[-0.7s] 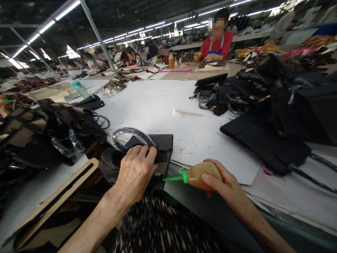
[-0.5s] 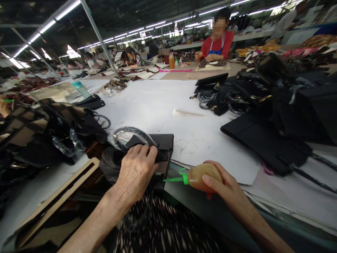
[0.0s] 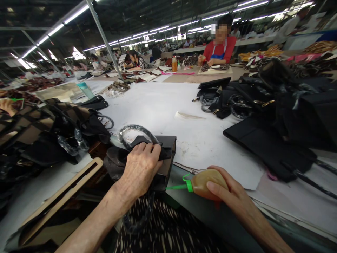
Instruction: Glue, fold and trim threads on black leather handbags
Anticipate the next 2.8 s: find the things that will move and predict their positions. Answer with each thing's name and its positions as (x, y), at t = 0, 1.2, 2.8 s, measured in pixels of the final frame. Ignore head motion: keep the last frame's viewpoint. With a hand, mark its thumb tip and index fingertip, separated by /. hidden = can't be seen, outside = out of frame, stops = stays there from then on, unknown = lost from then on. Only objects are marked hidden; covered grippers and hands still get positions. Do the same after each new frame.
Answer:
black leather handbag with plastic-wrapped handles: (147, 165) (133, 149) (121, 148)
amber glue bottle with green nozzle: (207, 185) (220, 54) (176, 161)
left hand: (157, 160)/(157, 157) (134, 132)/(133, 129) (123, 127)/(118, 125)
right hand: (210, 180)/(207, 172) (238, 36)/(227, 49) (171, 149)/(169, 154)

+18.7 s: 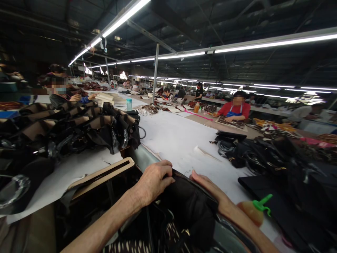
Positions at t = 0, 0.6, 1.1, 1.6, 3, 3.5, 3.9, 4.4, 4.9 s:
black leather handbag with plastic-wrapped handles: (182, 207) (184, 201) (185, 223) (184, 228) (186, 230) (184, 230) (184, 231) (184, 231) (181, 233)
left hand: (173, 181)/(169, 184) (177, 175)/(172, 176) (173, 199)/(170, 201) (174, 200)/(171, 203) (178, 226)/(177, 228) (177, 225)/(175, 225) (176, 225)/(174, 225) (175, 225)/(174, 225) (171, 208)/(169, 211)
right hand: (193, 173)/(192, 186) (193, 168)/(196, 184) (198, 189)/(196, 199) (200, 208)/(199, 211) (207, 214)/(195, 209) (209, 215)/(193, 211) (208, 219)/(193, 210) (205, 222)/(193, 214) (197, 214)/(195, 221)

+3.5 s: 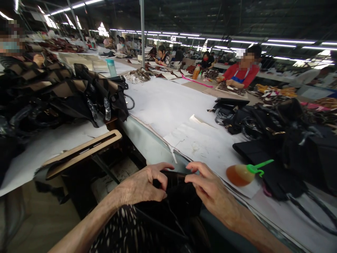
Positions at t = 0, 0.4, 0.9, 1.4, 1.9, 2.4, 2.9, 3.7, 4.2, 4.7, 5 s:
black leather handbag with plastic-wrapped handles: (174, 202) (174, 204) (174, 204) (170, 203) (169, 204) (169, 203) (170, 203) (170, 201) (171, 200) (169, 200) (167, 202)
left hand: (165, 200)/(163, 201) (165, 199)/(162, 200) (164, 200)/(162, 200) (160, 181)/(158, 184) (155, 181)/(156, 184) (154, 181)/(155, 183) (157, 180)/(157, 184) (158, 174)/(155, 181) stops
right hand: (202, 184)/(185, 182) (201, 189)/(184, 182) (197, 191)/(185, 185) (190, 184)/(187, 190) (185, 186)/(185, 196) (184, 181)/(182, 175) (184, 176)/(183, 183) (184, 173)/(185, 183) (182, 176)/(179, 174) (175, 171)/(180, 180) (166, 172)/(168, 178)

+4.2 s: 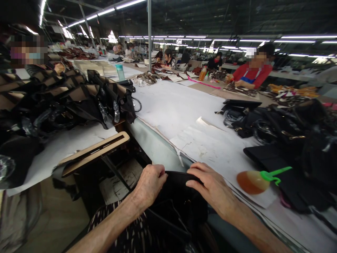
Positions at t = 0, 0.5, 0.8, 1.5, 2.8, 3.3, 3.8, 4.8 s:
black leather handbag with plastic-wrapped handles: (178, 204) (176, 204) (174, 206) (181, 196) (194, 209) stops
left hand: (165, 175)/(161, 182) (165, 176)/(161, 183) (164, 177)/(162, 183) (158, 182)/(151, 156) (171, 171)/(171, 172) (170, 172)/(169, 175) (171, 172)/(174, 171) (171, 169)/(172, 171)
right hand: (189, 180)/(187, 178) (182, 174)/(187, 184) (173, 175)/(175, 181) (180, 164)/(183, 170) unknown

